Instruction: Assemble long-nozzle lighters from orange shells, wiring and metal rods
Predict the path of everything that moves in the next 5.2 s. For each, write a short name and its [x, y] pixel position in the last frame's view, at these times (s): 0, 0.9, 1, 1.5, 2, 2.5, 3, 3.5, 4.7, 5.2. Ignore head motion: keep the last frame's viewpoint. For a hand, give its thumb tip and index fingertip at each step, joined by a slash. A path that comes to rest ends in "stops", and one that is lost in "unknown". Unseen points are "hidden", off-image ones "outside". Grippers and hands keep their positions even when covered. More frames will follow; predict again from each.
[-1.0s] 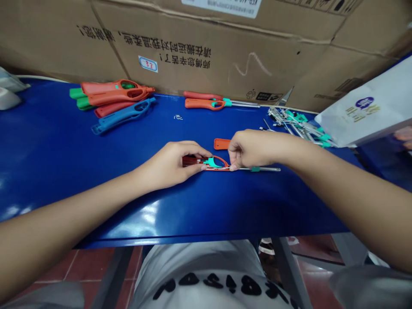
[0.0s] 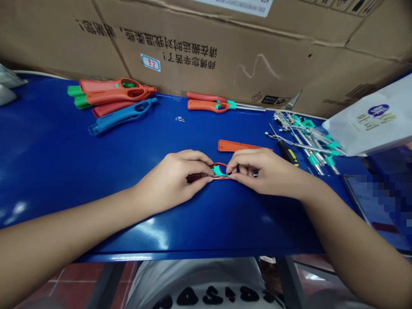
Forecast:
green lighter trigger: [218, 171] [214, 179] [213, 179] [213, 180] [213, 180] [212, 180] [212, 177] [213, 176] [213, 174] [214, 173]
left hand: [212, 177]/[217, 179] [208, 183]/[212, 189] [207, 184]/[212, 190] [203, 183]/[206, 190] [205, 187]/[208, 195] [205, 188]/[200, 190] [204, 186]/[200, 189] [208, 183]/[205, 187] [207, 181]/[211, 186] [209, 180]/[212, 185]
right hand: [234, 176]/[230, 178] [231, 180]/[225, 185] [231, 180]/[225, 186] [230, 181]/[225, 186] [230, 180]/[224, 185] [230, 181]/[226, 186] [224, 182]/[220, 183] [222, 190]/[219, 190] stops

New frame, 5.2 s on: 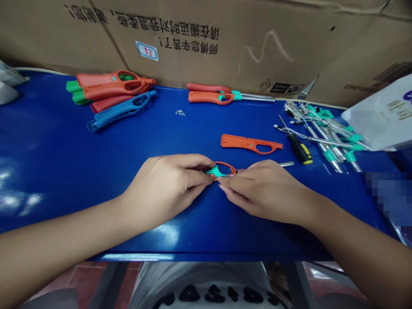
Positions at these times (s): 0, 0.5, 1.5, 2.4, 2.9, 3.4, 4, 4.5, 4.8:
orange lighter cover shell: [250, 143] [250, 143] [250, 143] [249, 143] [251, 133] [271, 111] [221, 159] [217, 165] [217, 165]
green lighter trigger: [216, 171] [216, 170] [216, 171] [219, 166] [222, 164] [228, 163] hidden hidden hidden
metal nozzle rod with wiring: [264, 168] [263, 168] [263, 168] [262, 167] [265, 168] [275, 166] hidden hidden hidden
left hand: [210, 179]/[213, 184] [210, 179]/[214, 182] [209, 179]/[213, 183] [210, 179]/[214, 169] [193, 173]/[202, 158] [206, 166]/[209, 154] [205, 171]/[206, 160] [195, 174]/[198, 165] [194, 173]/[200, 163]
right hand: [225, 188]/[224, 191] [224, 187]/[225, 191] [223, 186]/[226, 195] [248, 151]/[247, 140] [251, 139]/[249, 133] [256, 130]/[266, 118] [235, 172]/[229, 153] [230, 172]/[222, 159] [230, 174]/[222, 160]

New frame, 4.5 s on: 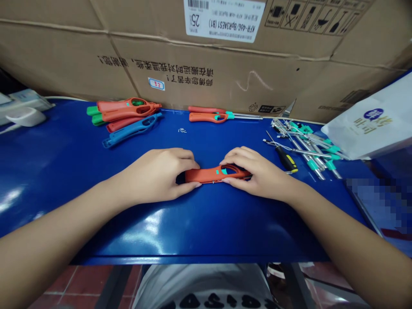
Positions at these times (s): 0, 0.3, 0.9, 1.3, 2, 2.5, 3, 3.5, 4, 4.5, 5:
orange lighter cover shell: [214, 174] [214, 175] [214, 176] [215, 176] [214, 169] [205, 157] [208, 158] [213, 173] stops
left hand: [195, 182]/[198, 175] [195, 182]/[200, 173] [196, 185]/[200, 177] [196, 185]/[196, 179] [201, 178]/[198, 172] [200, 168]/[195, 167] [198, 172]/[195, 166] [197, 179]/[199, 173] [196, 183]/[200, 174] [195, 182]/[195, 174] [203, 178]/[197, 175]
right hand: [226, 181]/[219, 169] [225, 183]/[218, 170] [225, 184]/[221, 172] [225, 183]/[221, 172] [227, 175]/[221, 160] [233, 192]/[220, 185] [240, 167]/[223, 154] [230, 180]/[219, 166] [226, 180]/[220, 170] [227, 180]/[217, 167] [227, 182]/[219, 175]

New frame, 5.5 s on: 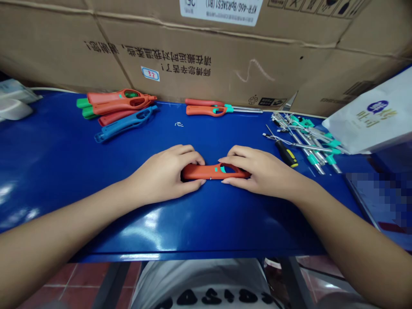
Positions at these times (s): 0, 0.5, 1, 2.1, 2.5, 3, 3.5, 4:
orange lighter cover shell: [212, 172] [212, 160] [230, 146] [222, 147] stops
metal nozzle rod with wiring: hidden hidden [248, 174] hidden hidden [249, 167] [238, 178] [233, 178]
left hand: [200, 179]/[203, 170] [206, 181]/[201, 162] [209, 181]/[219, 179] [208, 185]/[215, 172] [210, 183]/[222, 171] [213, 184]/[227, 174] [209, 184]/[221, 174] [209, 180]/[218, 181]
right hand: [226, 182]/[219, 167] [233, 159]/[224, 160] [243, 147]/[244, 155] [228, 180]/[224, 183] [231, 182]/[230, 193] [236, 180]/[232, 194] [239, 177]/[237, 182] [236, 177]/[237, 181]

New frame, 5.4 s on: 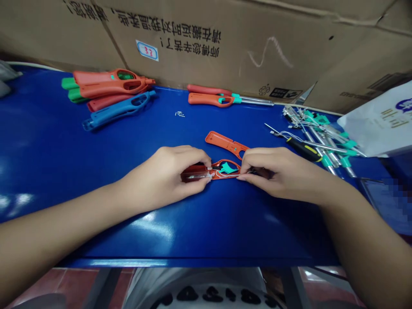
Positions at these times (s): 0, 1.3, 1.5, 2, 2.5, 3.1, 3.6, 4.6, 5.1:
green lighter trigger: [227, 167] [226, 171] [226, 170] [223, 169] [221, 167] [226, 164] [224, 167] [227, 165] [232, 161]
metal nozzle rod with wiring: [248, 173] [251, 173] [251, 170] [261, 165] [261, 165] [260, 166] [239, 176] [229, 175] [229, 174]
left hand: [208, 178]/[212, 172] [206, 174]/[208, 163] [208, 177]/[211, 170] [212, 178]/[214, 172] [213, 178]/[214, 173] [211, 175]/[216, 167] [210, 173]/[215, 170] [207, 167]/[211, 168] [210, 165]/[214, 165]
right hand: [243, 177]/[245, 181] [240, 174]/[238, 174] [236, 173]/[236, 176] [232, 174]/[234, 177] [232, 168]/[234, 173] [231, 163]/[233, 168] [231, 165]/[233, 168] [237, 164]/[238, 167] [237, 160]/[236, 159]

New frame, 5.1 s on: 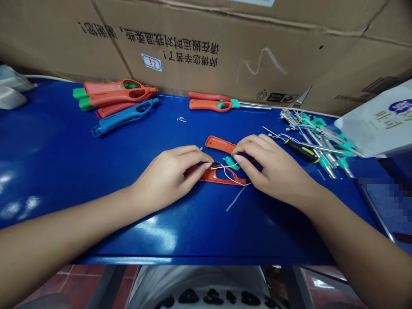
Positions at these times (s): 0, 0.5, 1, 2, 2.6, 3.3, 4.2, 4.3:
left hand: [210, 166]/[215, 166] [212, 164]/[214, 161] [213, 161]/[213, 160] [216, 171]/[219, 164] [217, 174]/[219, 168] [216, 178]/[218, 169] stops
right hand: [235, 161]/[235, 161] [224, 188]/[230, 179] [236, 171]/[232, 175] [238, 173]/[234, 181] [237, 176]/[234, 183] [236, 178]/[232, 184] stops

